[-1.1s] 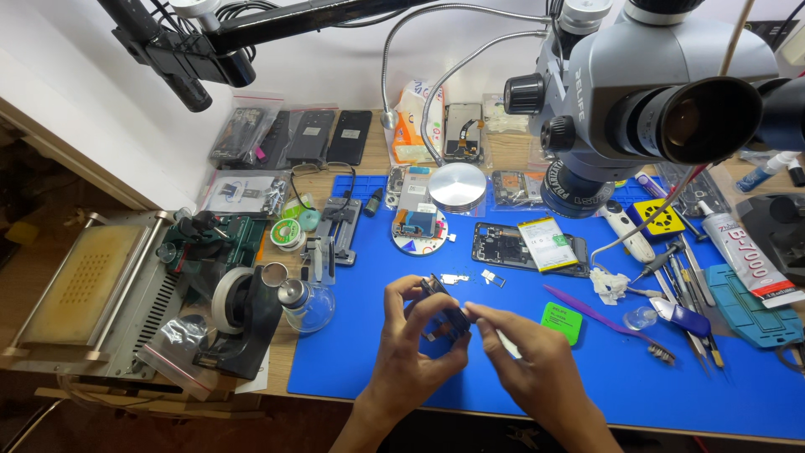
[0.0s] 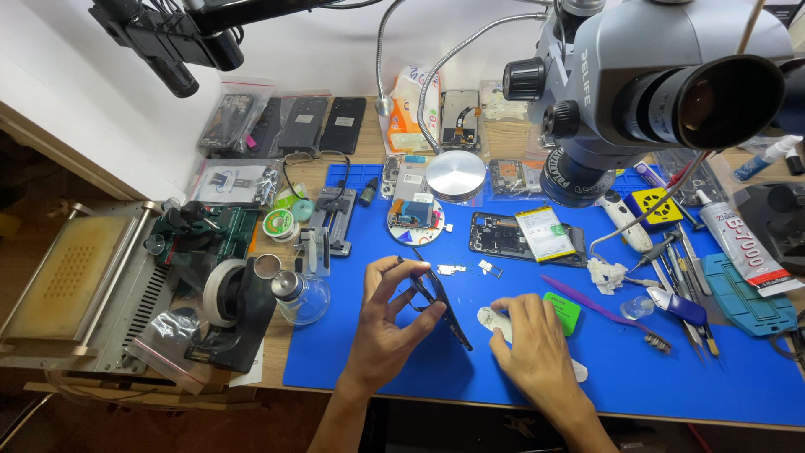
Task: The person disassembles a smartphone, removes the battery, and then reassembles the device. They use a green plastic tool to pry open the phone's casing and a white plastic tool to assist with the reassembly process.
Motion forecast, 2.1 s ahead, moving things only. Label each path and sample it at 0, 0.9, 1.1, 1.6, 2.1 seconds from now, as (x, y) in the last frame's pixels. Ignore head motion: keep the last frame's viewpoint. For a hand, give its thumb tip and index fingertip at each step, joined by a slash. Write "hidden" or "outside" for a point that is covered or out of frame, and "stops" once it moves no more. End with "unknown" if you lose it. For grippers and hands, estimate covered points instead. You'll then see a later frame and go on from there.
black smartphone frame with screen: (439, 306) (450, 299) (450, 300) (448, 308) (456, 330)
flat white plastic pry tool: (528, 342) (494, 350) (495, 353) (544, 323) (559, 309)
left hand: (441, 314)/(431, 276) (466, 328)/(457, 289) (467, 329)/(459, 290) (458, 336)/(450, 291) (467, 368)/(438, 270)
right hand: (500, 338)/(498, 315) (482, 358)/(486, 359) (484, 360)/(491, 365) (530, 336)/(530, 300) (468, 391)/(464, 298)

